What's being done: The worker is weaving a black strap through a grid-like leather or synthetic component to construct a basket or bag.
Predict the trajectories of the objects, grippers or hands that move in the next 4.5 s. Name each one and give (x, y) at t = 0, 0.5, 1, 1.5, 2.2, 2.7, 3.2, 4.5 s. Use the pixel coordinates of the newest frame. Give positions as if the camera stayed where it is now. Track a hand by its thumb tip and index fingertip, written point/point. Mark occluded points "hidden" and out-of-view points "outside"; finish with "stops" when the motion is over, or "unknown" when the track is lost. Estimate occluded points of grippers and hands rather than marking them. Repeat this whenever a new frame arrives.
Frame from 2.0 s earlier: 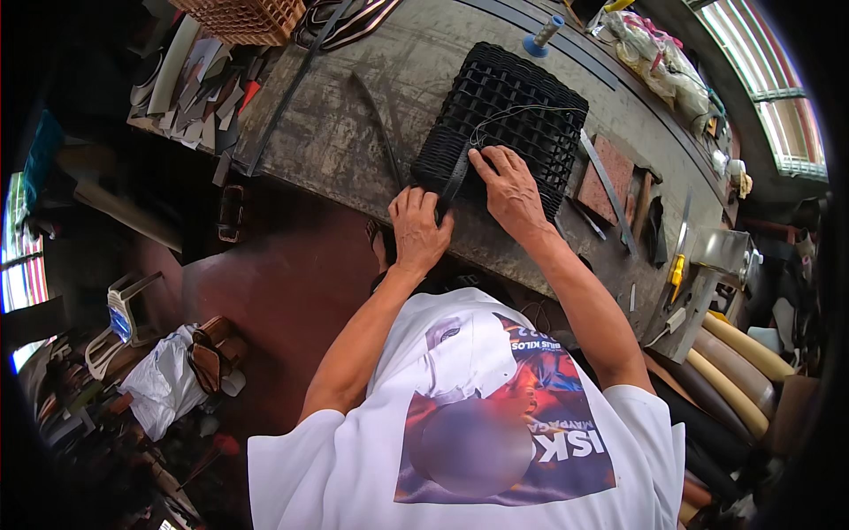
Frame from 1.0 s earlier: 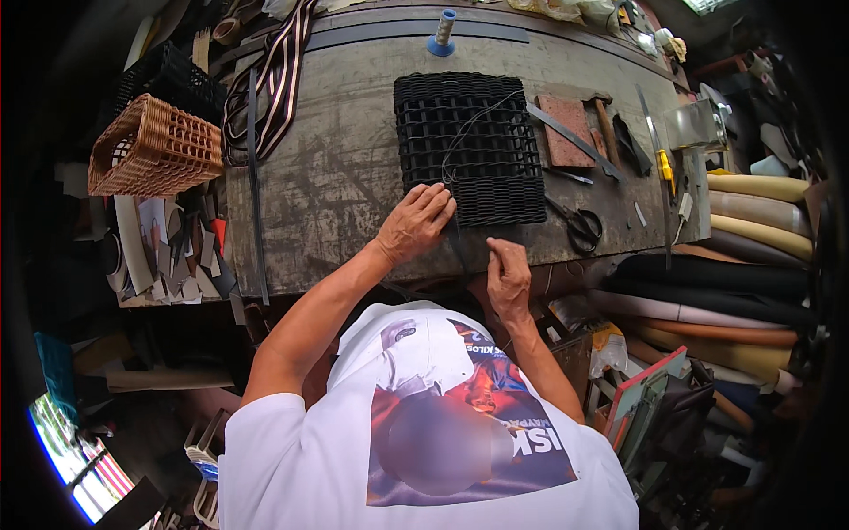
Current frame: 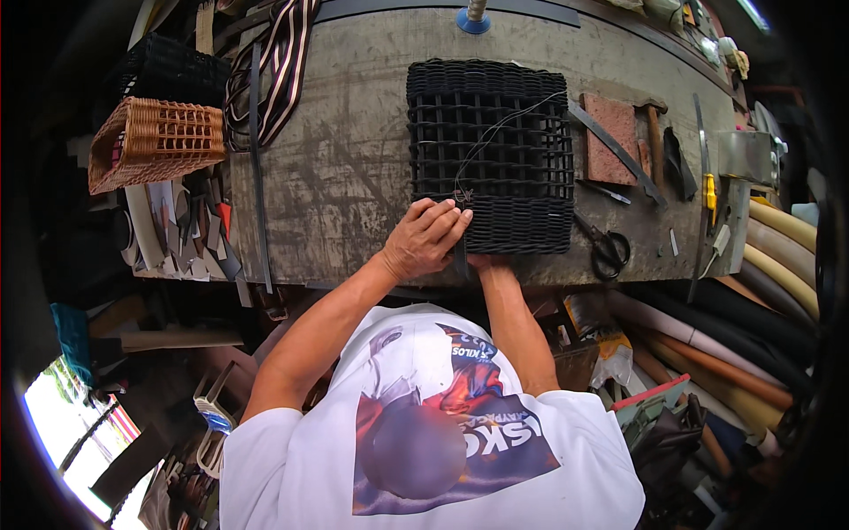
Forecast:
needle with thread: (486, 134) (502, 148) (497, 340) (542, 346) (463, 199) (496, 287) (498, 267) (472, 173)
right hand: (478, 217)/(463, 209) (468, 239)/(466, 235) (522, 335)/(519, 340) (565, 342)/(566, 347) (478, 185)/(481, 189) (515, 278)/(517, 279) (498, 265)/(495, 259) (470, 188)/(466, 181)

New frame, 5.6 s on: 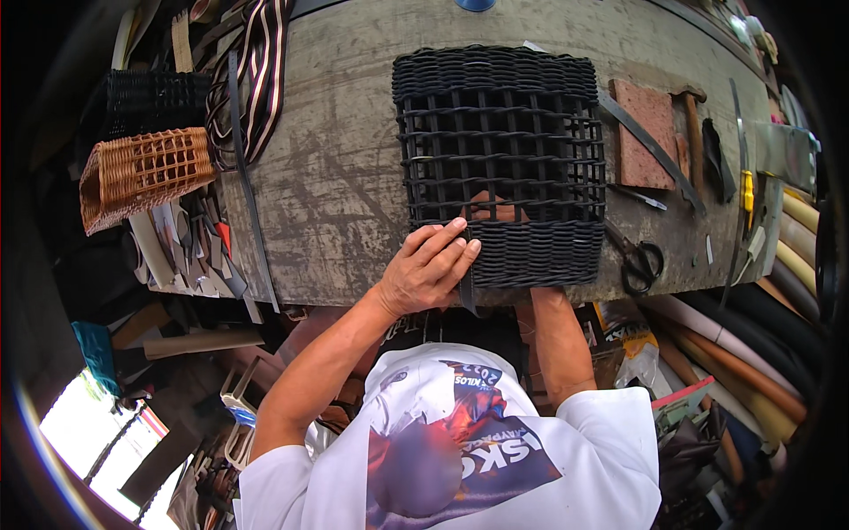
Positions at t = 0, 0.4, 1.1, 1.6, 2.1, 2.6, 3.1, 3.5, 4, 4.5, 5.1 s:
black woven basket: (500, 164) (500, 165) (519, 181) (522, 176) (522, 178) (520, 171) (515, 165) (512, 163) (512, 161) (510, 165) (505, 161)
needle with thread: hidden hidden hidden (480, 272) (509, 284) (492, 329) hidden hidden hidden hidden hidden
left hand: (461, 277)/(479, 245) (458, 271)/(477, 243) (447, 260)/(472, 231) (442, 256)/(473, 230) (453, 255)/(476, 229) (447, 250)/(476, 227) (451, 259)/(481, 233) (455, 262)/(478, 234) (453, 266)/(479, 235) (449, 275)/(478, 237) (468, 264)/(476, 242)
right hand: (495, 219)/(477, 200) (506, 232)/(493, 210) (470, 255)/(475, 237) (482, 290)/(484, 287) (521, 323)/(524, 319) (508, 359)/(508, 356) (517, 377)/(518, 375) (518, 384)/(518, 381) (513, 380)/(513, 378) (502, 280)/(503, 267) (510, 212)/(480, 207)

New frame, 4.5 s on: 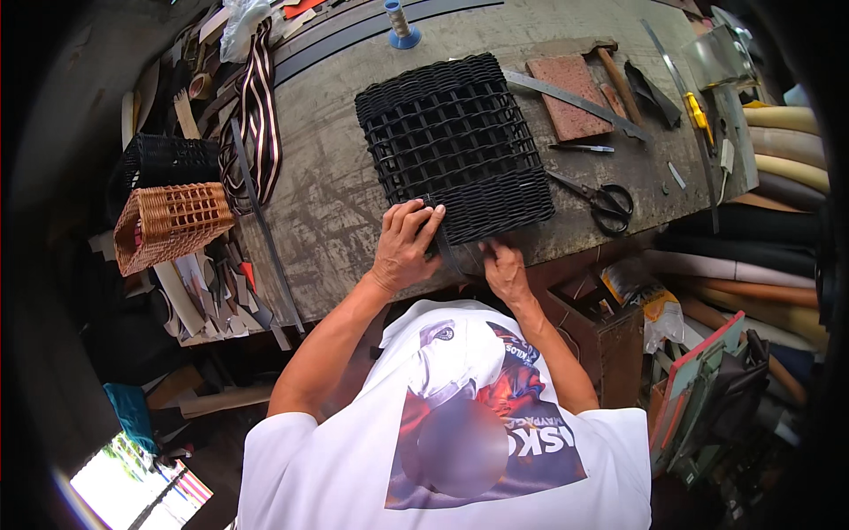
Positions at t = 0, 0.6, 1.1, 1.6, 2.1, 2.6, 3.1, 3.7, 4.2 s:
left hand: (434, 251)/(444, 207) (442, 230)/(442, 210) (442, 229)/(432, 205) (441, 228)/(426, 207) (441, 231)/(431, 211) (442, 228)/(425, 214) (443, 227)/(430, 213) (441, 226)/(431, 214) (430, 256)/(435, 221)
right hand: (487, 253)/(485, 242) (473, 191)/(449, 195) (462, 206)/(450, 206) (449, 200)/(438, 199) (444, 198)/(432, 195) unknown

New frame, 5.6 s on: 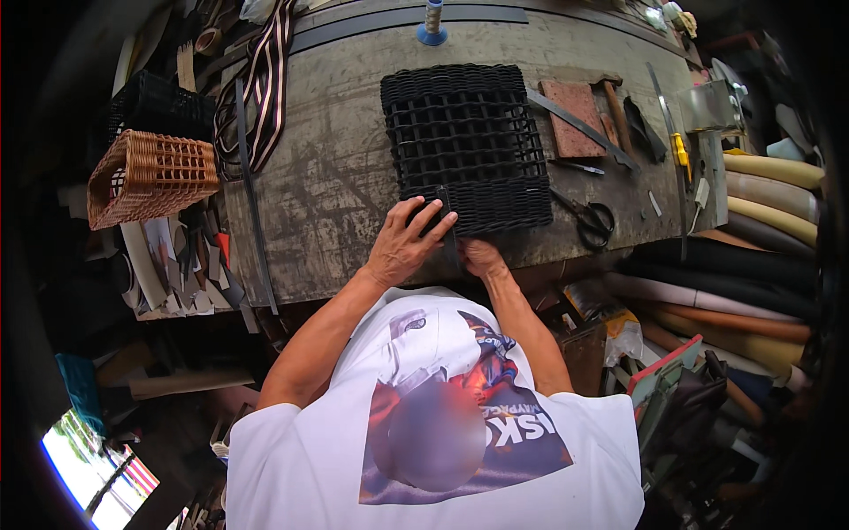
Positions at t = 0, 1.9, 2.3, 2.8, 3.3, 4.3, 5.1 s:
needle with thread: hidden (458, 306) (465, 312) (486, 295) (506, 271) hidden hidden
left hand: (435, 244)/(457, 217) (443, 235)/(454, 218) (439, 232)/(449, 216) (427, 234)/(444, 213) (421, 233)/(444, 214) (423, 248)/(445, 223) (423, 252)/(443, 225)
right hand: (457, 232)/(444, 221) (471, 338)/(461, 331) (480, 348)/(470, 341) (515, 341)/(515, 334) (549, 307)/(545, 304) (469, 224)/(468, 208) (463, 230)/(458, 217)

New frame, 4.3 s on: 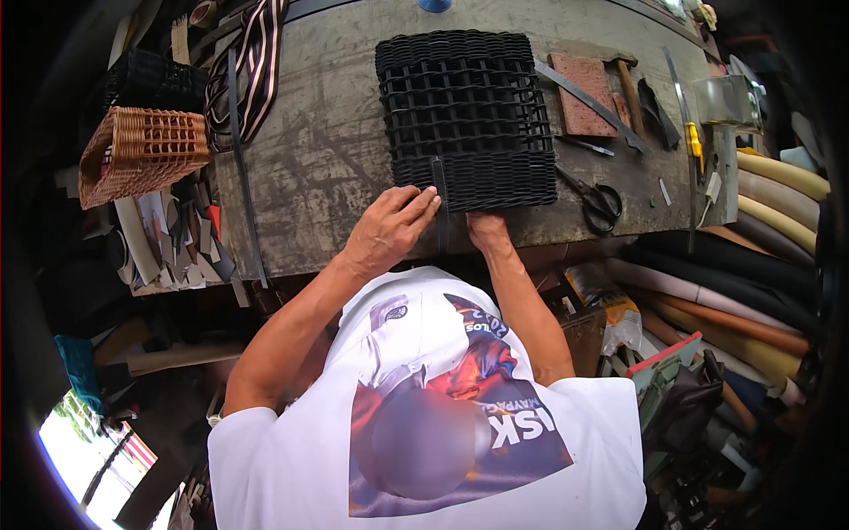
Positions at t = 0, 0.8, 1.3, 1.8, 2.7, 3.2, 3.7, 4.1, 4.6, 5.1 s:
right hand: (467, 199)/(467, 182) (460, 205)/(457, 190) (459, 200)/(452, 197) (454, 210)/(439, 199) (462, 207)/(439, 196) (452, 205)/(450, 200) (459, 194)/(453, 188) (457, 201)/(449, 193) stops

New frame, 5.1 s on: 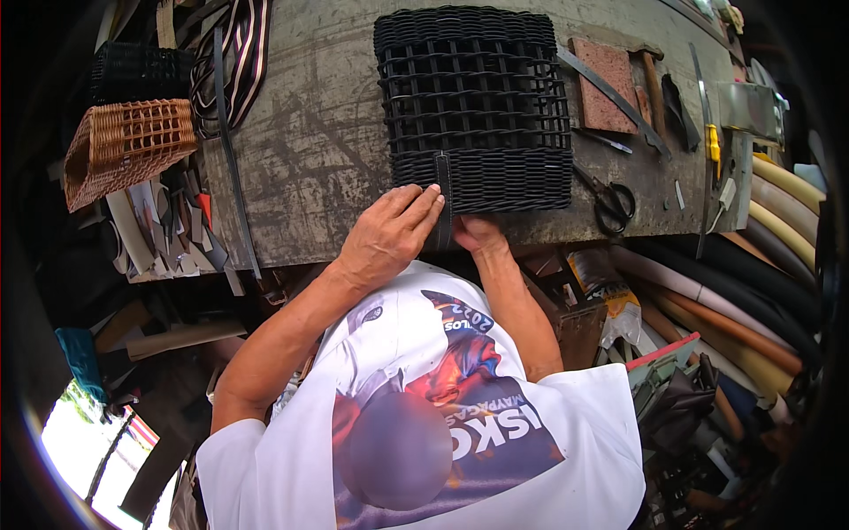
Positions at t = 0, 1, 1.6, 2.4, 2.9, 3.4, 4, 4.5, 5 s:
black woven basket: (475, 110) (477, 111) (482, 118) stops
black leather handle strap: (444, 219) (447, 227) (441, 234) (432, 228) (431, 229) (430, 230) stops
left hand: (418, 226)/(441, 196) (429, 220)/(462, 196) (416, 213)/(442, 192) (412, 204)/(432, 191) stops
right hand: (457, 191)/(451, 181) (462, 194)/(456, 177) (454, 189)/(444, 182) (449, 190)/(438, 190) (449, 194)/(436, 185) (450, 197)/(438, 189) (445, 194)/(431, 187) (447, 201)/(434, 192) (451, 186)/(445, 176)

